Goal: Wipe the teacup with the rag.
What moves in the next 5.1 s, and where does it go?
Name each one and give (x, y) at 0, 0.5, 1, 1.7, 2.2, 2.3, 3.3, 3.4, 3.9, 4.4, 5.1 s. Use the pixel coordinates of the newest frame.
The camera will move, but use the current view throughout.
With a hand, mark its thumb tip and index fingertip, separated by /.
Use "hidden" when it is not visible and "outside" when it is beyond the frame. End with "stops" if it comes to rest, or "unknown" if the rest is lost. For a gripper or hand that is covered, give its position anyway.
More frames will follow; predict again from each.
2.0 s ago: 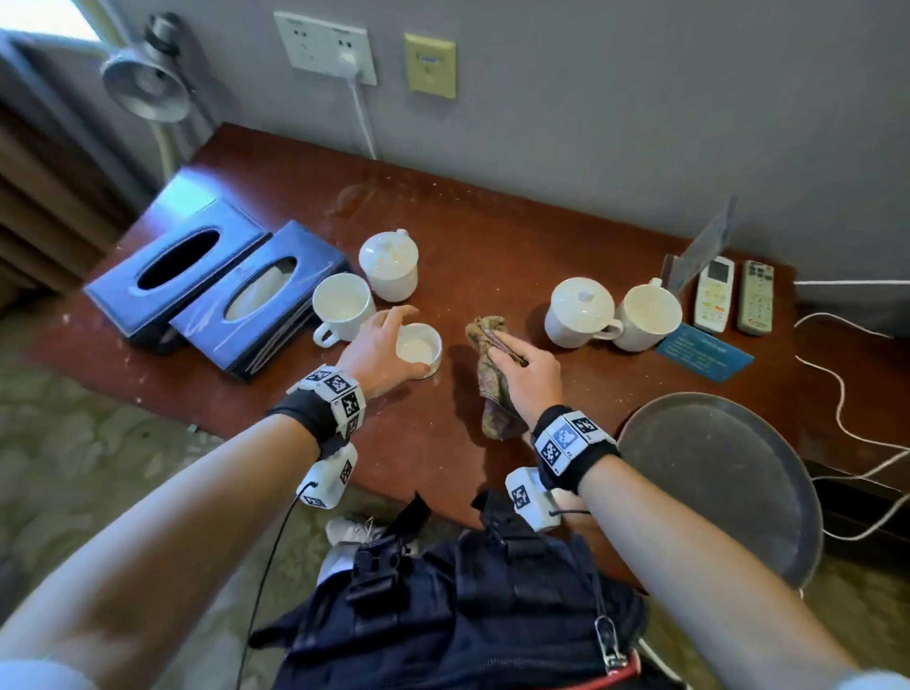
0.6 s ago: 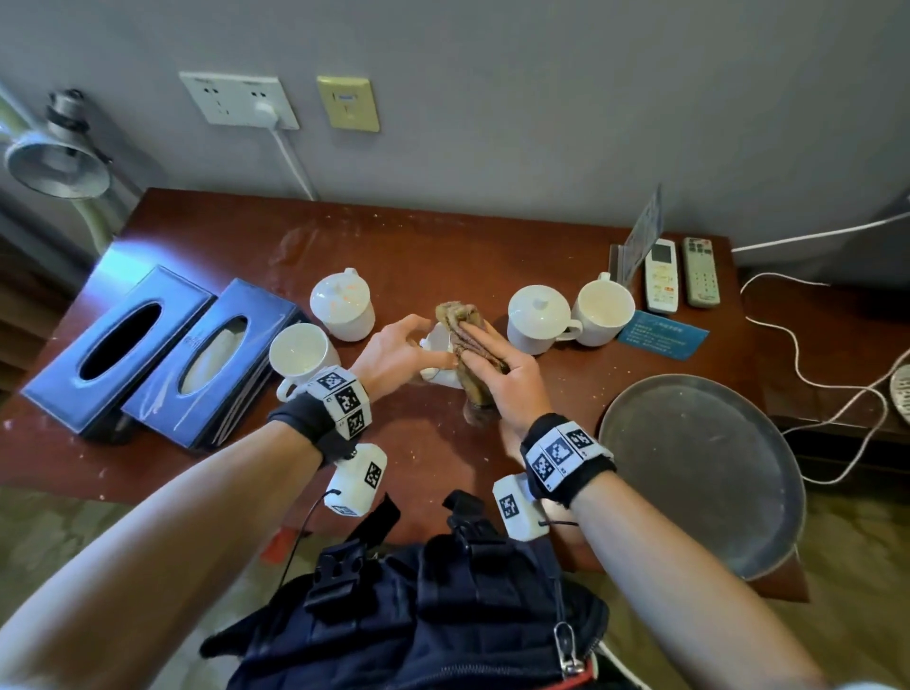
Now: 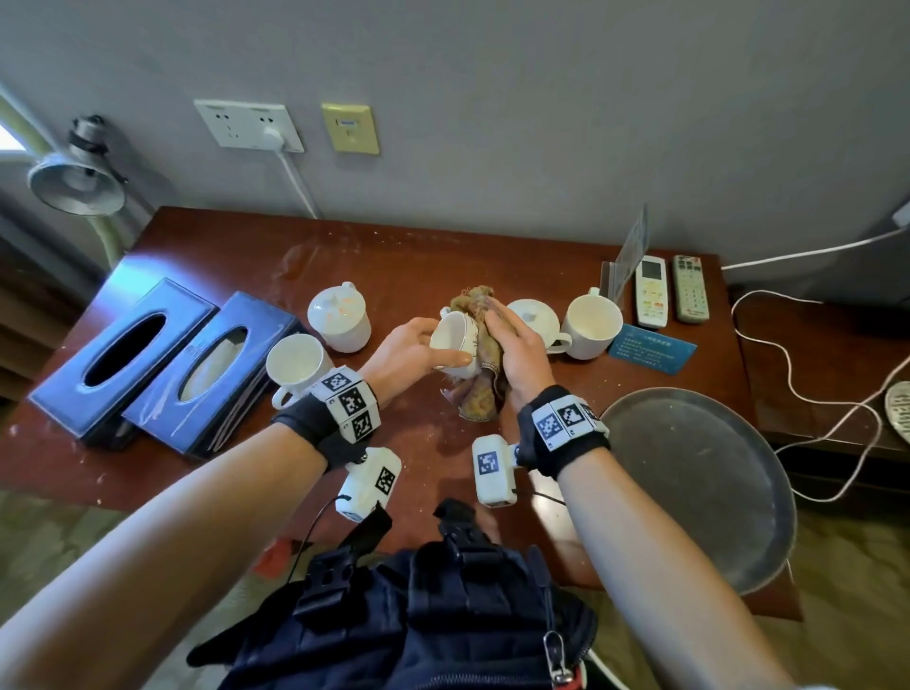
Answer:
small white teacup: (456, 343) (468, 350) (475, 347) (472, 356) (466, 346) (473, 350) (445, 344) (447, 348) (462, 344) (469, 340) (467, 336)
brown rag: (481, 359) (499, 361) (512, 359) (505, 361) (494, 344) (505, 360) (482, 348) (480, 359) (497, 356) (515, 364) (509, 349)
left hand: (473, 361)/(445, 331) (485, 370)/(464, 334) (488, 364)/(460, 329) (486, 363)/(455, 313) (481, 360)/(463, 327) (482, 367)/(465, 333) (454, 371)/(422, 309) (453, 385)/(425, 312) (474, 382)/(455, 313) (479, 366)/(472, 322) (481, 345)/(474, 307)
right hand: (483, 316)/(478, 300) (489, 317)/(478, 304) (506, 315)/(493, 300) (498, 320)/(484, 305) (489, 323)/(477, 298) (499, 314)/(488, 298) (474, 319)/(465, 298) (474, 312)/(468, 297) (489, 325)/(503, 292) (514, 345)/(497, 316) (511, 328)/(491, 305)

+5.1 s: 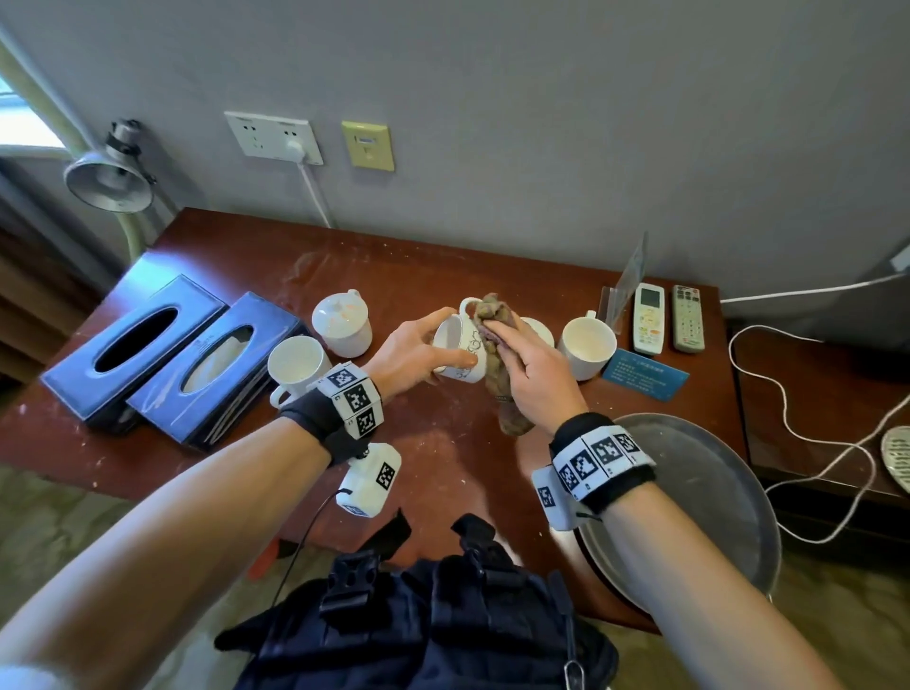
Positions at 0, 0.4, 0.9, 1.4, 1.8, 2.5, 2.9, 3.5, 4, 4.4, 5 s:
small white teacup: (461, 347) (464, 352) (472, 348) (462, 345) (456, 361) (455, 358) (461, 366) (458, 364) (445, 374) (447, 367) (452, 362)
brown rag: (499, 363) (507, 372) (521, 374) (498, 363) (492, 372) (489, 372) (494, 376) (489, 365) (475, 367) (477, 361) (485, 367)
left hand: (473, 357)/(469, 320) (479, 362)/(476, 333) (472, 369)/(473, 318) (465, 370)/(463, 317) (455, 322)/(465, 330) (458, 367)/(461, 347) (472, 386)/(454, 341) (467, 385)/(454, 338) (452, 376)/(448, 343) (461, 371)/(452, 333) (467, 370)/(447, 328)
right hand: (503, 342)/(485, 319) (506, 351)/(487, 331) (526, 348)/(517, 323) (500, 339)/(512, 308) (488, 359)/(492, 318) (481, 352)/(482, 311) (479, 330)/(465, 316) (485, 332)/(480, 308) (472, 366)/(464, 329) (475, 362)/(464, 325) (485, 340)/(484, 310)

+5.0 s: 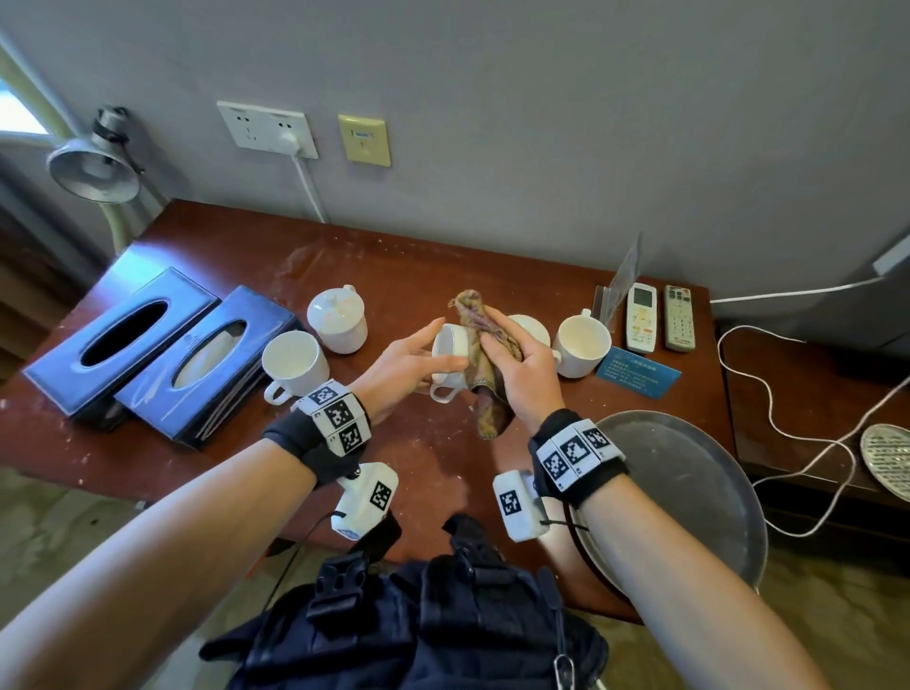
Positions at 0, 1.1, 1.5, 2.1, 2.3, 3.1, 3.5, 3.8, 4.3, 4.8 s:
small white teacup: (451, 359) (457, 370) (482, 407) (536, 412) (532, 413) (543, 408) (531, 431) (532, 435) (541, 401) (531, 400)
brown rag: (485, 363) (489, 369) (548, 430) (592, 455) (591, 452) (577, 440) (540, 410) (539, 412) (588, 432) (555, 426)
left hand: (467, 366)/(445, 325) (471, 402)/(455, 343) (488, 429)/(479, 378) (541, 435)/(523, 390) (535, 434)/(515, 394) (537, 421)/(526, 404) (518, 419)/(526, 418) (520, 419)/(525, 421) (514, 396)/(512, 400) (505, 390)/(499, 381)
right hand: (485, 336)/(484, 306) (492, 362)/(484, 333) (551, 402)/(546, 379) (596, 432)/(606, 410) (597, 431)/(604, 407) (581, 416)/(581, 394) (546, 415)/(528, 387) (551, 424)/(536, 392) (599, 411)/(596, 387) (560, 405)/(556, 378)

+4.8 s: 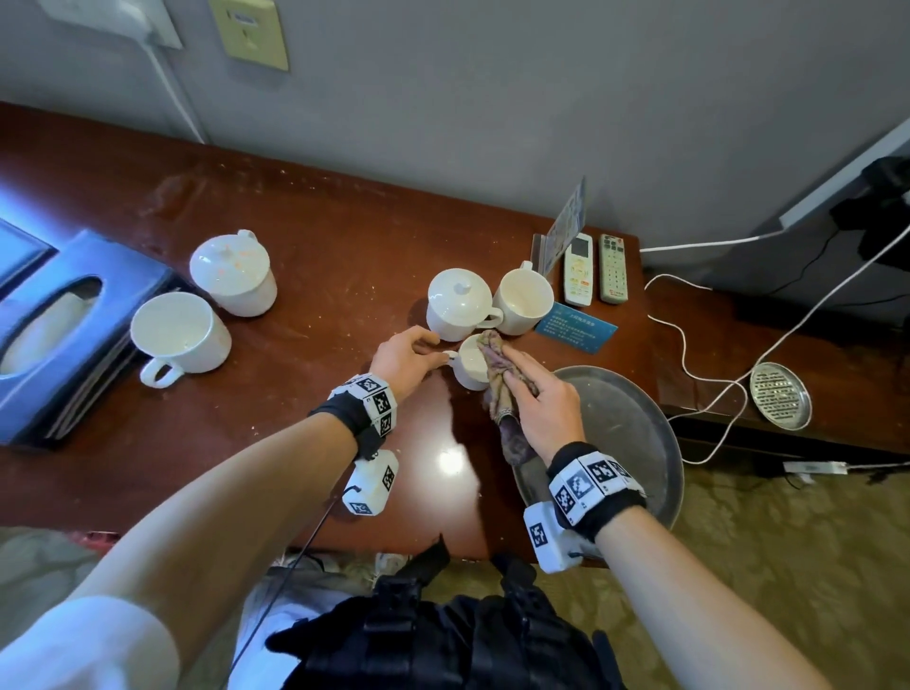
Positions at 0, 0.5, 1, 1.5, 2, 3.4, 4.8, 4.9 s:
tall white mug: (181, 336) (181, 336) (185, 329) (199, 324) (333, 399) (317, 404) (306, 408) (295, 415)
brown rag: (502, 394) (371, 367) (281, 364) (305, 370) (370, 366) (337, 386) (334, 396) (307, 378)
left hand: (445, 354)/(438, 343) (292, 330)/(274, 304) (207, 347)/(148, 295) (220, 347)/(163, 306) (328, 414)/(305, 360) (331, 424)/(320, 376) (298, 432)/(291, 383) (300, 432)/(299, 383)
right hand: (507, 372)/(503, 342) (369, 341)/(358, 316) (280, 337)/(270, 317) (303, 344)/(300, 325) (379, 346)/(375, 320) (326, 371)/(310, 363) (332, 375)/(315, 360) (307, 392)/(288, 372)

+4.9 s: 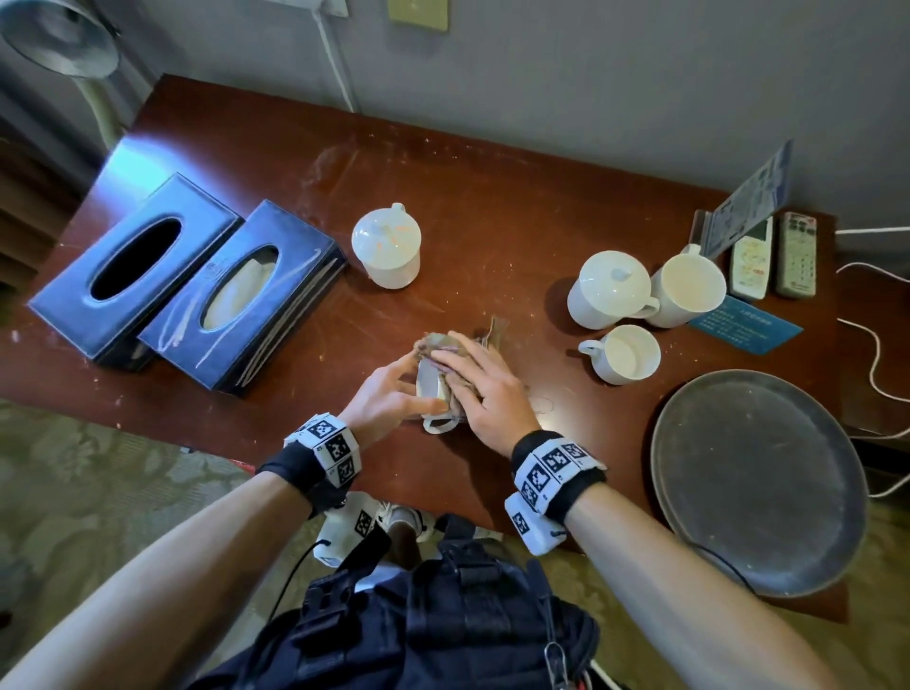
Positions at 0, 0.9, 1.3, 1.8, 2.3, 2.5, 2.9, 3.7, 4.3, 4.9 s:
tall white mug: (437, 391) (457, 367) (456, 367) (465, 358) (464, 353) (461, 351) (454, 361) (472, 365) (465, 352) (454, 362)
brown rag: (455, 359) (482, 362) (484, 364) (498, 362) (495, 356) (485, 343) (472, 338) (518, 372) (509, 367) (485, 350)
left hand: (446, 410)/(447, 362) (466, 392)/(448, 335) (463, 392)/(442, 337) (467, 381)/(448, 336) (475, 368)/(460, 326) (477, 364)/(467, 328) (477, 374)/(454, 337) (483, 366)/(454, 324) (471, 373)/(459, 308) (459, 384)/(442, 327)
right hand: (454, 372)/(437, 350) (492, 337)/(479, 319) (493, 337)/(477, 321) (507, 329)/(489, 318) (504, 345)/(496, 314) (489, 340)/(481, 311) (474, 336)/(460, 319) (532, 342)/(528, 322) (518, 340)/(514, 322) (483, 342)/(480, 316)

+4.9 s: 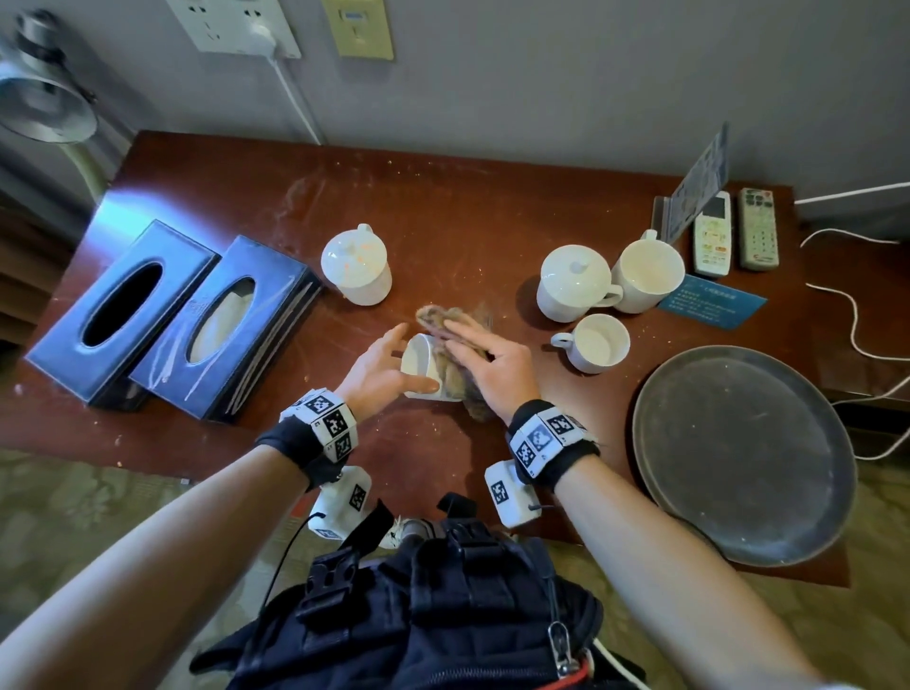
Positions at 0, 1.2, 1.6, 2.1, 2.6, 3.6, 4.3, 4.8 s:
tall white mug: (429, 368) (432, 373) (419, 379) (425, 365) (406, 378) (426, 375) (420, 388) (418, 379)
brown rag: (454, 353) (470, 375) (440, 361) (475, 378) (420, 345) (485, 358) (454, 380) (455, 374)
left hand: (435, 388)/(416, 336) (420, 396)/(406, 341) (421, 381)/(408, 347) (419, 399)/(416, 337) (426, 389)/(407, 346) (414, 403)/(411, 346) (424, 398)/(411, 351) (422, 404)/(410, 343)
right hand: (450, 346)/(445, 321) (467, 344)/(455, 337) (429, 354)/(416, 346) (471, 354)/(465, 339) (418, 364)/(405, 345) (484, 331)/(475, 312) (445, 359)/(441, 334) (449, 357)/(443, 336)

